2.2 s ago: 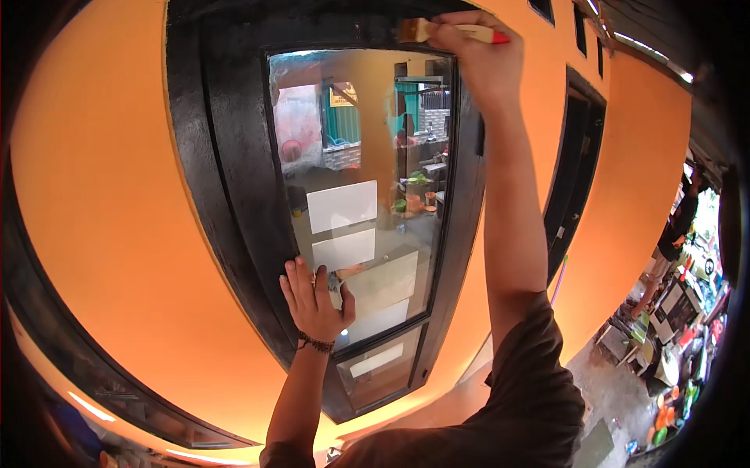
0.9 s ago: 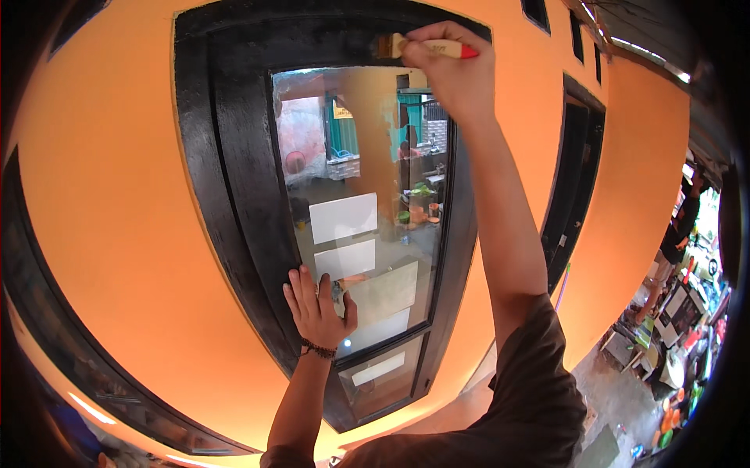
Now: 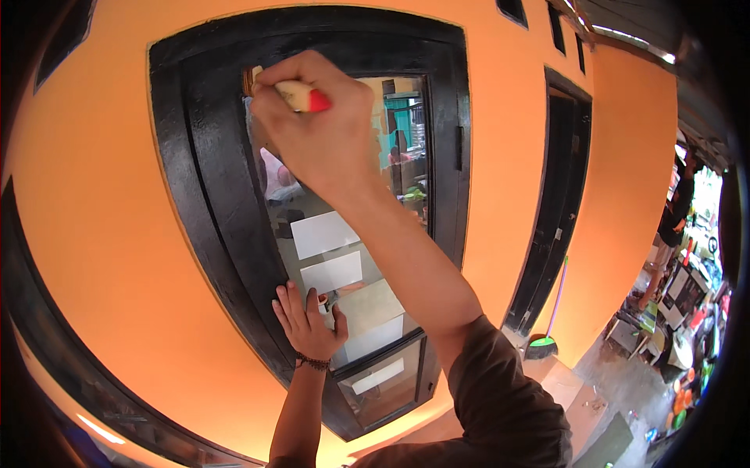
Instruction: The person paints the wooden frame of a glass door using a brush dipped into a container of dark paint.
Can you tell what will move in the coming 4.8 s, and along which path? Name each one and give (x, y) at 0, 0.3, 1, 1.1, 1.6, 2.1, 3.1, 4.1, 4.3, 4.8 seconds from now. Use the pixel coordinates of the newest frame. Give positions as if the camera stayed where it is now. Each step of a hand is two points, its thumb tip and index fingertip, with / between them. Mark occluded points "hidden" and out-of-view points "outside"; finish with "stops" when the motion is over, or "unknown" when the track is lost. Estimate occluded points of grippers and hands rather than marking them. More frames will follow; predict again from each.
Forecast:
wooden paintbrush with red handle tip: (287, 92) (434, 53) (399, 46) (324, 70) (348, 46) (317, 37) (459, 53) (272, 80) (161, 103) (443, 47)
left hand: (327, 304)/(310, 287) (332, 303)/(314, 283) (335, 304)/(315, 284) (339, 301)/(319, 281) (336, 304)/(315, 283) (336, 304)/(312, 284) (341, 304)/(315, 284) (348, 307)/(321, 286) (344, 306)/(316, 286) (342, 304)/(314, 285)
right hand: (268, 89)/(273, 76) (408, 48)/(417, 43) (371, 44)/(379, 35) (323, 66)/(323, 52) (323, 41)/(330, 41) (277, 47)/(280, 39) (433, 43)/(436, 38) (282, 82)/(279, 66) (171, 100)/(175, 89) (430, 46)/(433, 41)

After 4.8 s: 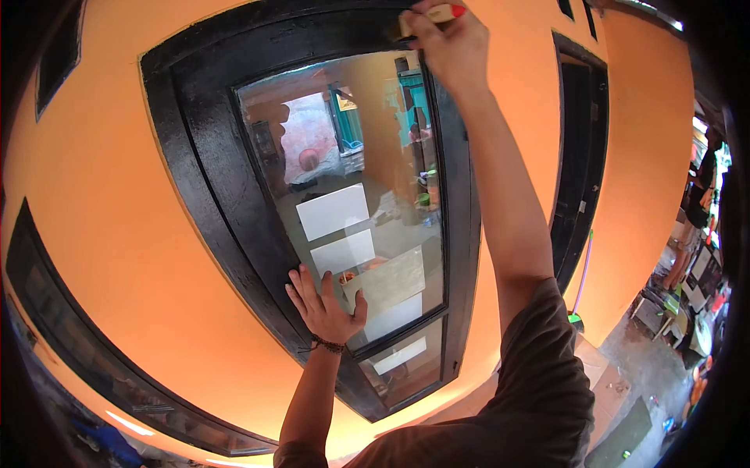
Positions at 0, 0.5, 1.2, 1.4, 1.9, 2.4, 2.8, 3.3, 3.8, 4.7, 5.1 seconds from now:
wooden paintbrush with red handle tip: (427, 18) (387, 33) outside (452, 11) (459, 17) (438, 21) (330, 36) (392, 19) (175, 70) (444, 23) (517, 34)
left hand: (355, 286)/(325, 268) (355, 288)/(324, 269) (348, 288)/(316, 270) (346, 288)/(314, 273) (342, 288)/(311, 272) (344, 287)/(314, 271) (354, 286)/(329, 269) (356, 287)/(332, 270) (354, 287)/(328, 271) (344, 287)/(315, 272) (337, 289)/(306, 276)
right hand: (413, 18)/(415, 13) (378, 30)/(381, 22) (408, 1)/outside (452, 2)/outside (462, 1)/outside (434, 11)/(439, 10) (322, 36)/(324, 23) (380, 8)/(390, 4) (167, 77)/(165, 64) (434, 16)/(437, 12) (520, 27)/(519, 25)

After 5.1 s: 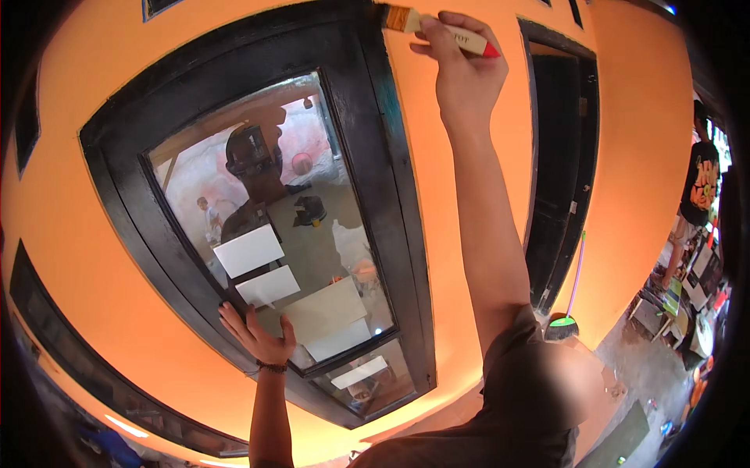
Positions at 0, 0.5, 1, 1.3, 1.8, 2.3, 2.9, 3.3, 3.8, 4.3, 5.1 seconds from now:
wooden paintbrush with red handle tip: (434, 29) (379, 25) (391, 40) (407, 42) (394, 53) (426, 345) (398, 429) (392, 465) outside outside outside
left hand: (280, 313)/(249, 302) (281, 314)/(248, 302) (280, 315)/(249, 303) (279, 317)/(247, 304) (282, 317)/(250, 306) (284, 307)/(258, 295) (358, 462)/(346, 461) outside outside outside (434, 464)/outside
right hand: (433, 19)/(438, 17) (379, 8)/(384, 7) (383, 38)/(387, 33) (390, 49)/(392, 44) (392, 58)/(394, 52) (437, 343)/(439, 342) (399, 419)/(398, 418) (395, 458)/(392, 457) outside outside outside

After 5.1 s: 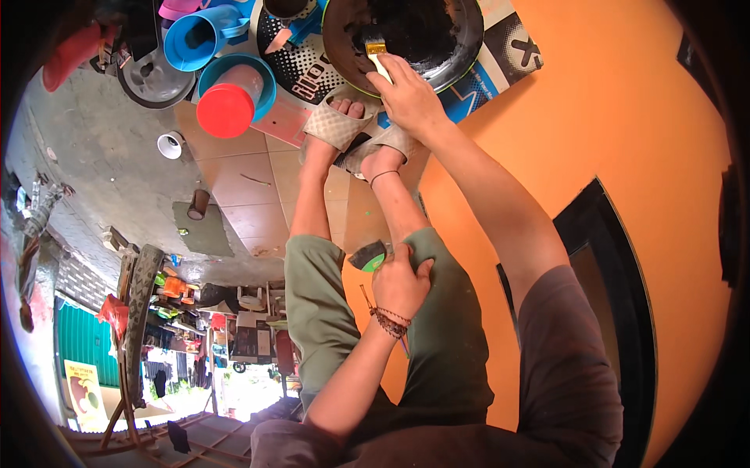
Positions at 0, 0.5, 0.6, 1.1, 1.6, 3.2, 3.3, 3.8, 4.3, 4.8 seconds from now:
wooden paintbrush with red handle tip: (379, 61) (379, 58) (380, 59) (371, 65) (368, 65) (390, 69) (390, 69) (390, 61) (396, 70) (379, 92)
left hand: (426, 262)/(407, 253) (429, 257)/(408, 248) (428, 259)/(408, 249) (433, 254)/(412, 246) stops
right hand: (383, 88)/(376, 76) (383, 84)/(373, 69) (383, 86)/(377, 74) (376, 87)/(371, 77) (374, 89)/(371, 78) (390, 96)/(385, 79) (389, 98)/(384, 80) (390, 94)/(387, 79) (394, 97)/(390, 83) (383, 103)/(373, 90)

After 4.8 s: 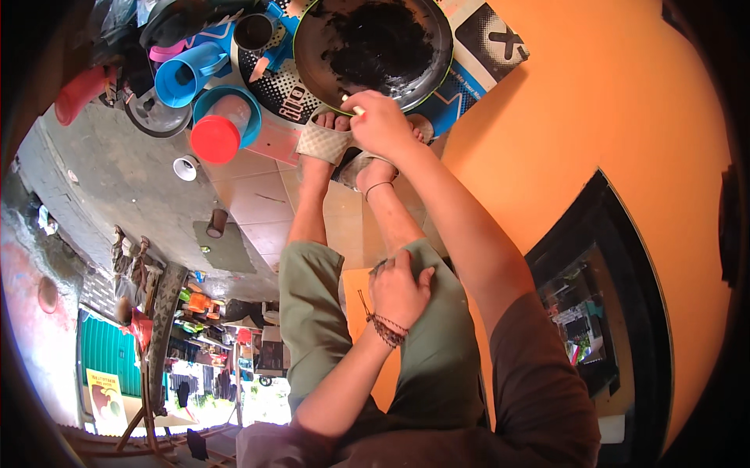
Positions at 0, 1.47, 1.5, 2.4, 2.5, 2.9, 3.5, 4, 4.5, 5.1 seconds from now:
left hand: (426, 266)/(406, 255) outside outside (606, 459)/(619, 466) stops
right hand: (359, 116)/(349, 105) outside outside unknown

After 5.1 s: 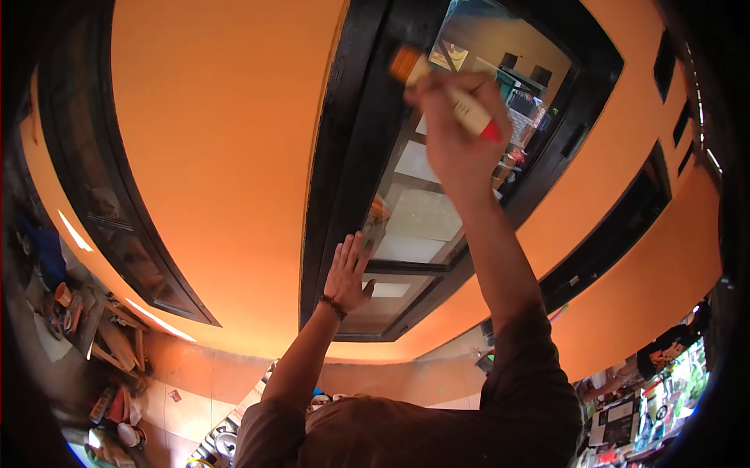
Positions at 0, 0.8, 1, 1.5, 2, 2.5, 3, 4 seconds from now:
wooden paintbrush with red handle tip: (441, 89) (405, 150) (440, 96) (408, 150) (420, 128) (416, 130) (414, 141) (447, 121)
right hand: (400, 109)/(411, 108) (394, 142)/(405, 136) (427, 112)/(430, 97) (408, 145)/(406, 132) (418, 117)/(418, 111) (416, 144)/(415, 136) (415, 148)/(410, 139) (426, 108)/(435, 111)

